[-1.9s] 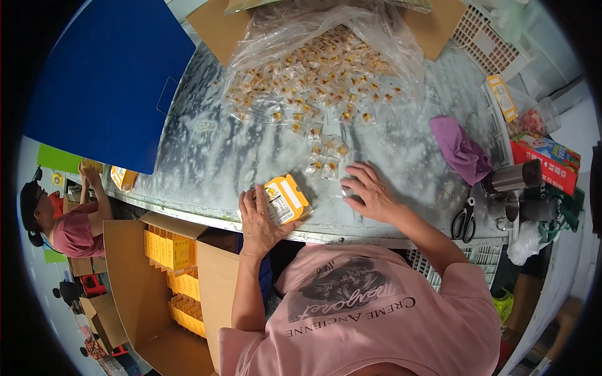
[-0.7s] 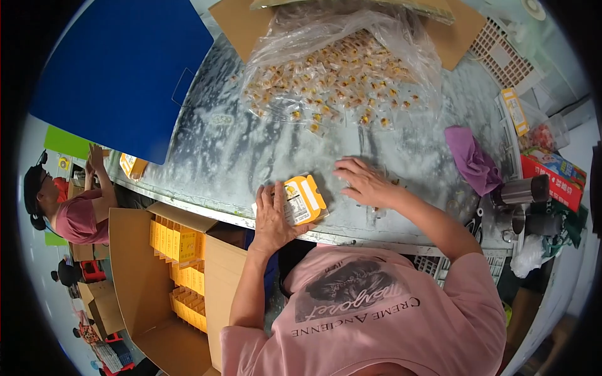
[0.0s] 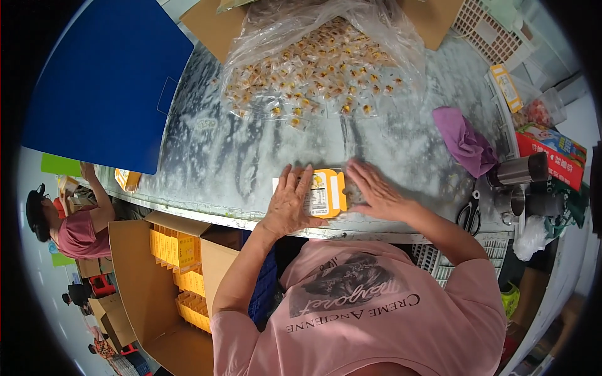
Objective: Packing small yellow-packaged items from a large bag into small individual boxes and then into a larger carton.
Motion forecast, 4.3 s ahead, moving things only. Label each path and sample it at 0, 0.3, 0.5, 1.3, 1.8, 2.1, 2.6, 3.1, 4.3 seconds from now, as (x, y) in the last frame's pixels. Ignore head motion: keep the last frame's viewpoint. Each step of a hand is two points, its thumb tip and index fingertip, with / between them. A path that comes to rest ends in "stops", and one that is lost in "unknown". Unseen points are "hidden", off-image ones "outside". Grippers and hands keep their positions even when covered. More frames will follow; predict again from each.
small yellow and white box: (318, 194) (314, 194) (315, 194) (308, 196) (303, 193) (315, 179) (335, 218) (332, 218) (180, 254)
handful of wrapped yellow candies: (353, 195) (356, 194) (350, 190) (342, 217) hidden hidden hidden hidden hidden
left hand: (321, 224)/(309, 167) (322, 225)/(301, 171) (322, 225)/(302, 170) (318, 224)/(293, 173) (316, 220)/(284, 172) (339, 205)/(286, 177) (315, 209)/(312, 207) (315, 210)/(314, 204) (193, 250)/(178, 244)
right hand: (355, 209)/(350, 168) (359, 207)/(358, 164) (351, 203)/(350, 176) (348, 222)/(345, 204) (334, 186)/(330, 178) (334, 197)/(349, 162) (353, 197)/(346, 196) (347, 205)/(342, 192) (286, 201)/(280, 192)

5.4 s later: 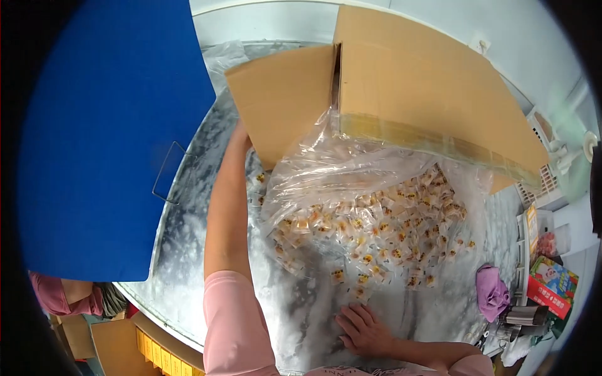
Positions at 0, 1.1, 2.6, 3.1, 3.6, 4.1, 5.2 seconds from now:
small yellow and white box: hidden hidden hidden (335, 340) (268, 344) (238, 299) (223, 293)
stack of flat yellow box blanks: hidden hidden (364, 362) (335, 347) (267, 351) (232, 305) (222, 301)
left hand: (261, 108)/(266, 108) (251, 108)/(258, 103) (346, 371)/(339, 351) outside/(269, 349) (236, 338)/(235, 307) (221, 285)/(212, 246) (221, 303)/(188, 290)
right hand: (344, 337)/(339, 320) (342, 340)/(337, 322) (379, 375)/(378, 338) (352, 355)/(335, 339) (315, 361)/(316, 339) (258, 326)/(270, 312) (248, 242)/(254, 247)

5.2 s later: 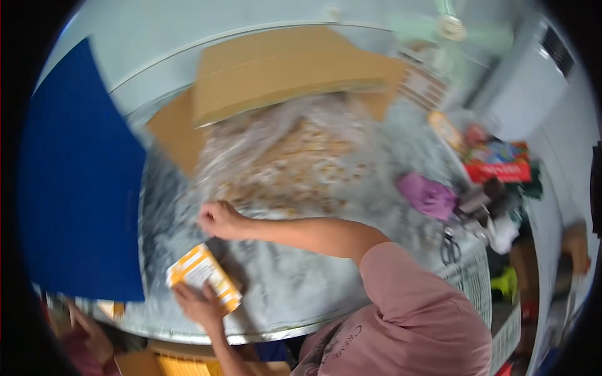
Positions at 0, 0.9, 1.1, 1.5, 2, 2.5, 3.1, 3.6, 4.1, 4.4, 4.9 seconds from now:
small yellow and white box: (204, 275) (192, 281) (206, 266) (215, 275) (285, 293) (333, 307) (338, 322) (304, 304) (309, 301) (314, 313) (313, 311)
stack of flat yellow box blanks: (204, 280) (193, 287) (208, 271) (204, 278) stops
left hand: (205, 284)/(178, 282) (189, 287)/(167, 290) (204, 269)/(178, 281) (190, 282)/(191, 289) (280, 303)/(259, 296) (318, 307)/(296, 295) (308, 314)/(310, 318) (287, 319)/(276, 316) (337, 320)/(304, 287) (337, 328)/(297, 298) (336, 326)/(287, 302)
right hand: (202, 218)/(208, 221) (343, 197)/(344, 181) (283, 260)/(277, 238) (242, 285)/(234, 272) (296, 297)/(289, 265) (345, 284)/(333, 271) (337, 306)/(333, 299) (331, 203)/(333, 183) (332, 258)/(324, 242) (300, 229)/(289, 217) (353, 246)/(344, 239)

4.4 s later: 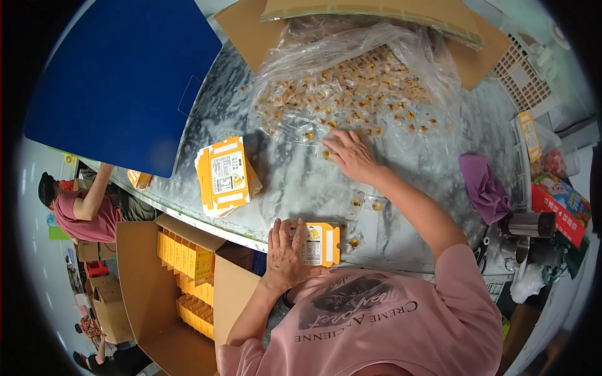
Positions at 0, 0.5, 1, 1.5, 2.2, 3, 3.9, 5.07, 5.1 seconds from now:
small yellow and white box: (310, 244) (311, 242) (315, 249) (296, 249) (296, 245) (296, 244) (290, 230) (306, 228) (307, 227)
handful of wrapped yellow candies: (364, 207) (366, 199) (375, 202) (351, 208) (367, 201) (393, 208) (386, 212) (313, 183) (313, 183)
left hand: (326, 271)/(301, 222) (326, 268)/(290, 222) (318, 278)/(299, 231) (307, 275)/(280, 234) (308, 269)/(280, 230) (308, 268)/(282, 229) (297, 254)/(279, 213) (313, 253)/(295, 210) (314, 253)/(295, 210)
right hand: (335, 155)/(327, 140) (381, 194)/(374, 183) (391, 217)/(399, 182) (358, 217)/(350, 197) (341, 216)/(339, 182) (319, 202)/(314, 181) (385, 243)/(392, 189) (338, 189)/(324, 180) (334, 183)/(318, 173)

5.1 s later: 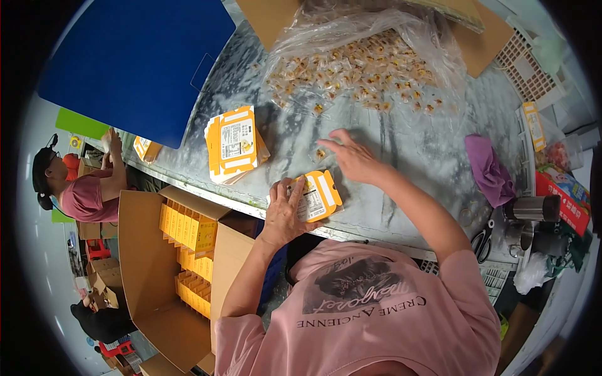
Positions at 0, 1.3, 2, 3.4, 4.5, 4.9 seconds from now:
small yellow and white box: (313, 196) (345, 224) (326, 205) (223, 242) (256, 235) (251, 230)
left hand: (318, 225)/(302, 177) (322, 208)/(328, 214) (290, 195)/(298, 193) (211, 243)/(227, 233) (224, 261)/(213, 247) (233, 259)/(243, 245)
right hand: (341, 155)/(326, 145) (360, 201)/(351, 198) (345, 217)/(355, 185) (244, 249)/(212, 241) (262, 198)/(259, 192) (256, 211)/(256, 175)

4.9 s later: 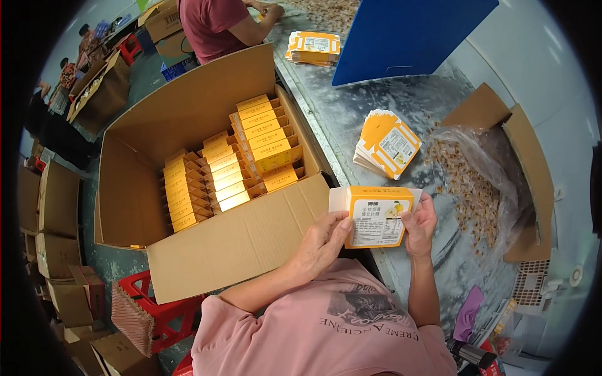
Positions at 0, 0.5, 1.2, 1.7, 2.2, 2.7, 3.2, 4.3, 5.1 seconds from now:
small yellow and white box: (378, 218) (380, 218) (378, 220) (373, 221) (359, 220) (367, 220) (351, 211) (317, 189) (276, 157)
left hand: (346, 222)/(352, 218) (348, 219)/(349, 221) (362, 238)/(347, 223) (360, 244)/(348, 220) (330, 209)/(338, 208) (352, 233)/(330, 196) (329, 212)/(328, 199) (316, 200)/(308, 182) (264, 162)/(261, 143)
right hand: (403, 213)/(411, 190) (406, 212)/(410, 192) (404, 210)/(400, 197) (398, 211)/(392, 200) (384, 210)/(382, 197) (392, 209)/(385, 200) (395, 209)/(383, 198) (346, 219)/(342, 208) (371, 231)/(372, 214)

